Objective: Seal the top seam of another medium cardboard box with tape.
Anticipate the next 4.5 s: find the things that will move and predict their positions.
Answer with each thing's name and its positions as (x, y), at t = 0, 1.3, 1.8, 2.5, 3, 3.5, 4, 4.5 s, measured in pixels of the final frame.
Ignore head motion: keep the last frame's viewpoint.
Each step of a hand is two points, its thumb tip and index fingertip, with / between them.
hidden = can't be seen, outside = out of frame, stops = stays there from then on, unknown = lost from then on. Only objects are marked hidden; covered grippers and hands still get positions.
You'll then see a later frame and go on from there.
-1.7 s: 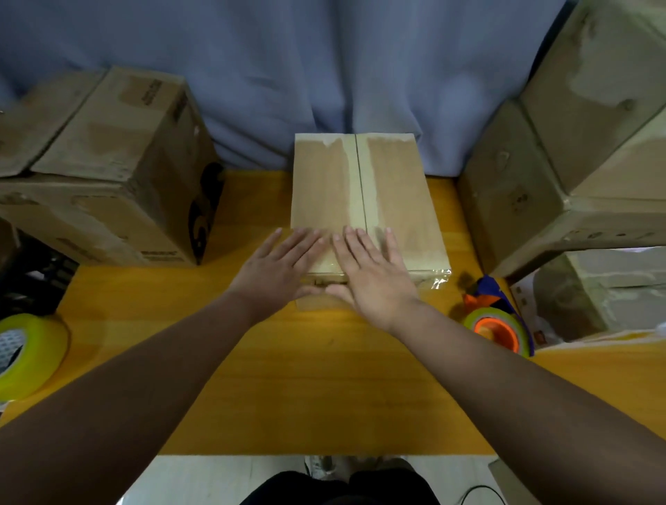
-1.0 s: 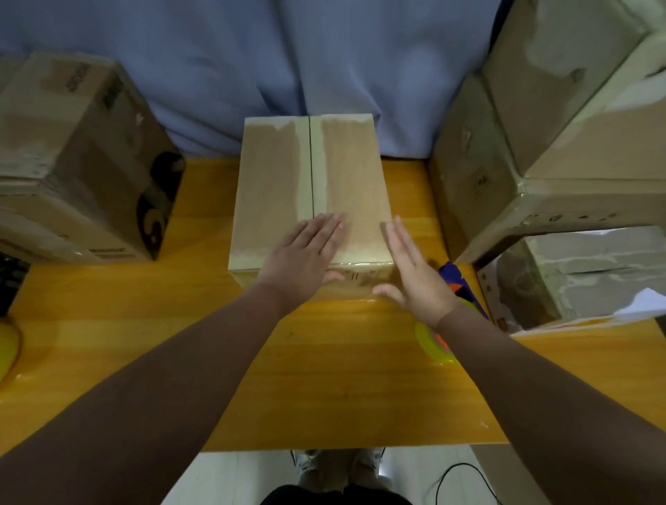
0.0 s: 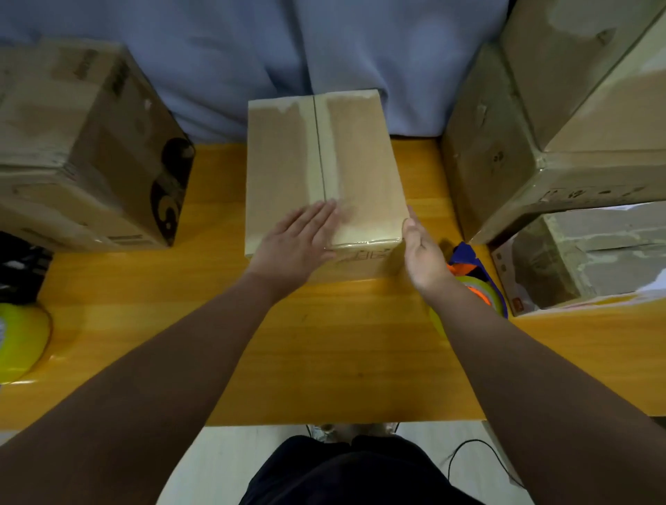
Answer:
light brown PICO cardboard box: (324, 182) (314, 205) (301, 202) (331, 195) (330, 202) stops
blue and orange tape dispenser with tape roll: (471, 292) (471, 292) (471, 292) (463, 298) (476, 287) (467, 255) (355, 301) (347, 306)
left hand: (333, 252)/(329, 209) (295, 253)/(303, 203) (257, 290)/(289, 260) (408, 245)/(428, 212) (392, 275)/(380, 243) (447, 135)/(423, 223) (293, 234)/(294, 257) (207, 261)/(204, 280)
right hand: (410, 217)/(409, 204) (404, 236)/(405, 234) (330, 210)/(355, 215) (464, 284)/(498, 249) (480, 281)/(495, 247) (433, 243)/(454, 163) (353, 288)/(353, 197) (357, 286)/(303, 219)

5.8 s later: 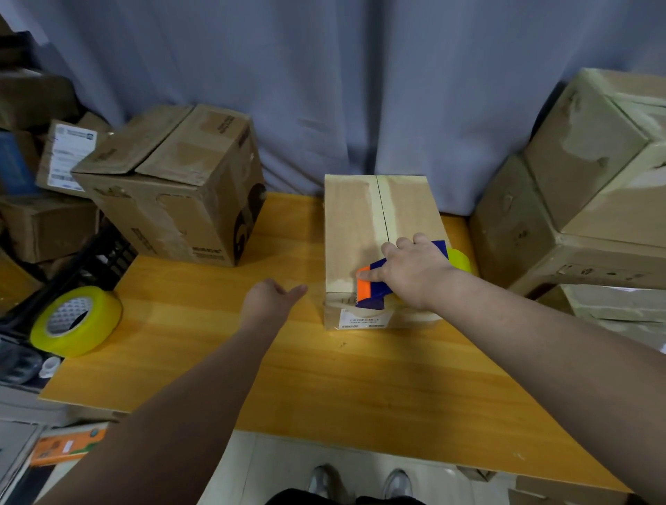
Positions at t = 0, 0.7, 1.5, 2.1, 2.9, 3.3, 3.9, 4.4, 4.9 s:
blue and orange tape dispenser with tape roll: (406, 274) (405, 276) (408, 279) (408, 276) (407, 278) (409, 281) (462, 281) (462, 278) (538, 279)
left hand: (303, 284)/(283, 299) (320, 294)/(309, 322) (325, 318)/(318, 311) (336, 308)/(349, 260) (341, 310)/(343, 269) (346, 314)/(342, 266) (343, 317)/(344, 267) (400, 323)/(384, 271) (405, 318)/(392, 271)
right hand: (403, 286)/(354, 261) (406, 292)/(356, 262) (406, 293)/(355, 262) (402, 295)/(356, 261) (405, 297)/(356, 262) (408, 292)/(354, 266) (449, 294)/(403, 266) (444, 288)/(404, 269) (500, 294)/(459, 261)

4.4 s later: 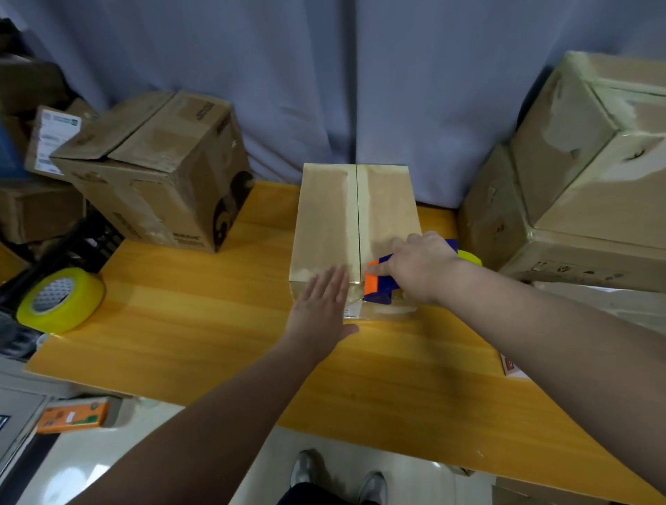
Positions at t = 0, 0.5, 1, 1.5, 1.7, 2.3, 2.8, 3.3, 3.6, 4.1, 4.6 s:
light brown PICO cardboard box: (358, 235) (358, 235) (358, 235) (334, 231) stops
blue and orange tape dispenser with tape roll: (411, 271) (486, 275) (486, 276) (436, 293) (433, 291) (517, 313) (513, 322) (480, 337) (478, 367) (454, 343) (442, 348)
left hand: (359, 315)/(346, 262) (365, 309)/(355, 262) (397, 313)/(390, 260) (313, 290)/(294, 239) (365, 306)/(372, 255) (373, 303)/(382, 260) (391, 302)/(384, 258) (392, 302)/(381, 258) (392, 302)/(380, 258) (400, 305)/(380, 259) (402, 304)/(382, 258)
right hand: (401, 281)/(365, 260) (455, 289)/(417, 253) (458, 285)/(424, 262) (412, 290)/(386, 268) (409, 286)/(385, 263) (493, 320)/(455, 276) (490, 320)/(453, 281) (472, 334)/(437, 301) (451, 358)/(449, 348) (450, 318)/(462, 319) (421, 279)/(404, 300)

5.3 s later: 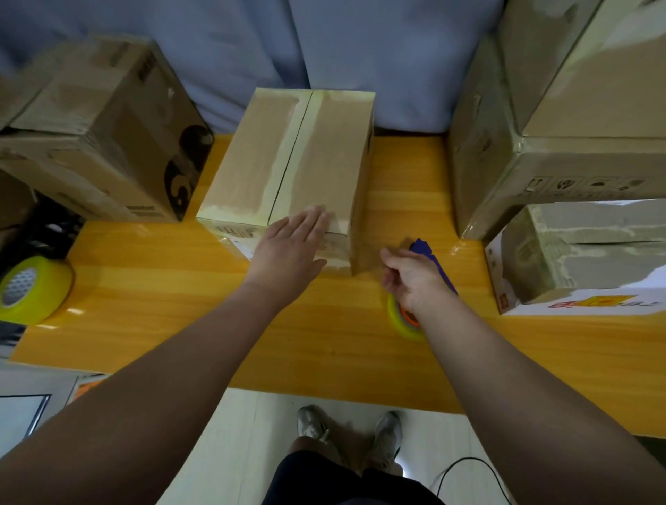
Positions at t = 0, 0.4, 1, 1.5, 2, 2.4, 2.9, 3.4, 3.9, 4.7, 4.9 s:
light brown PICO cardboard box: (291, 174) (291, 174) (291, 174) (291, 174) (291, 174) (305, 172) stops
left hand: (329, 251)/(328, 202) (329, 251)/(324, 202) (328, 249)/(325, 199) (316, 263)/(319, 217) (313, 243)/(320, 219) (296, 250)/(325, 214) (236, 236)/(272, 191) (232, 213)/(243, 188) (250, 236)/(255, 194) (322, 230)/(327, 178) (326, 237)/(322, 177)
right hand: (376, 254)/(391, 250) (348, 256)/(356, 257) (339, 290)/(350, 236) (340, 258)/(333, 199) (337, 238)/(327, 217) (369, 229)/(360, 213) (356, 236)/(349, 209) (250, 226)/(256, 182) (260, 226)/(267, 177) (327, 233)/(346, 180) (325, 233)/(342, 182)

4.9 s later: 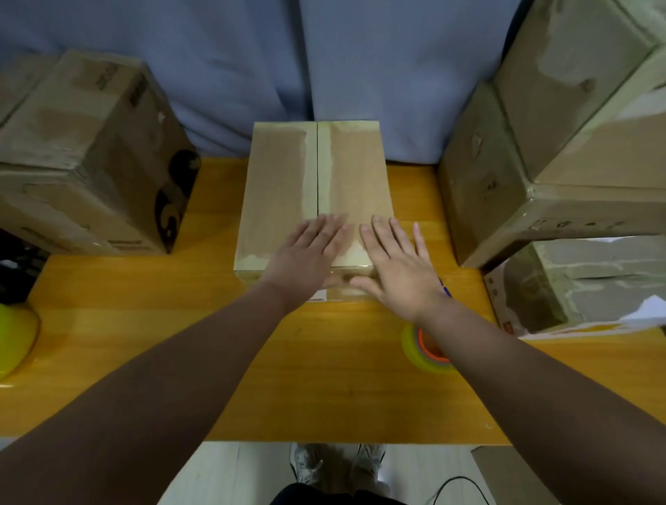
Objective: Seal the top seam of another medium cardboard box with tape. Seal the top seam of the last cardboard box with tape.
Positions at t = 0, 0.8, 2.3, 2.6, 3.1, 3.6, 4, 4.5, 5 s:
light brown PICO cardboard box: (316, 205) (316, 205) (277, 222) (308, 203) (385, 176) (398, 173) (392, 180) stops
dark brown cardboard box with black print: (88, 156) (88, 156) (88, 156) (88, 156) (88, 156) (88, 156) (88, 156) (78, 159) (131, 177)
left hand: (348, 276)/(345, 217) (400, 259)/(395, 206) (257, 270)/(272, 222) (307, 252)/(313, 201) (403, 207)/(408, 167) (277, 188)/(278, 157) (10, 166)/(8, 152) outside (38, 179)/(9, 170)
right hand: (350, 274)/(363, 221) (394, 228)/(390, 218) (323, 255)/(379, 221) (377, 221)/(388, 197) (436, 191)/(442, 173) (314, 170)/(310, 144) (109, 179)/(123, 152) (53, 174)/(72, 133) (135, 165)/(156, 174)

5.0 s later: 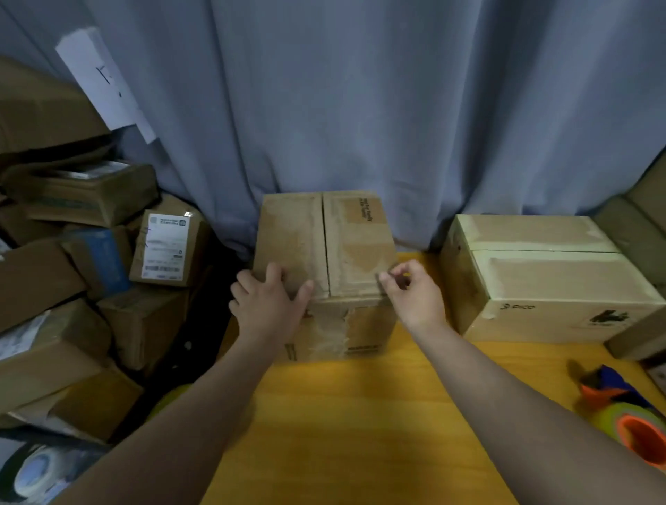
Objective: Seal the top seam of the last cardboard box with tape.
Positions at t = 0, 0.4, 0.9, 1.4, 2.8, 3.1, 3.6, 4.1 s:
blue and orange tape dispenser with tape roll: (628, 419) (628, 419) (628, 419) (628, 419) (649, 436) (617, 429) (610, 331) (471, 283)
dark brown cardboard box with black print: (326, 273) (364, 284) (384, 310) (371, 354) (414, 366) (414, 366) (436, 371) (443, 388)
left hand: (310, 281)/(278, 272) (409, 294)/(337, 280) (417, 361)/(401, 318) (329, 365)/(291, 328) (658, 421)/(631, 375) (632, 383)/(605, 360) (573, 356)/(529, 323) (412, 382)/(390, 305)
right hand: (382, 270)/(393, 277) (431, 351)/(435, 312) (531, 329)/(516, 310) (451, 308)/(450, 275) (664, 422)/outside (626, 445)/(657, 409) (626, 337)/(639, 296) (475, 296)/(507, 244)

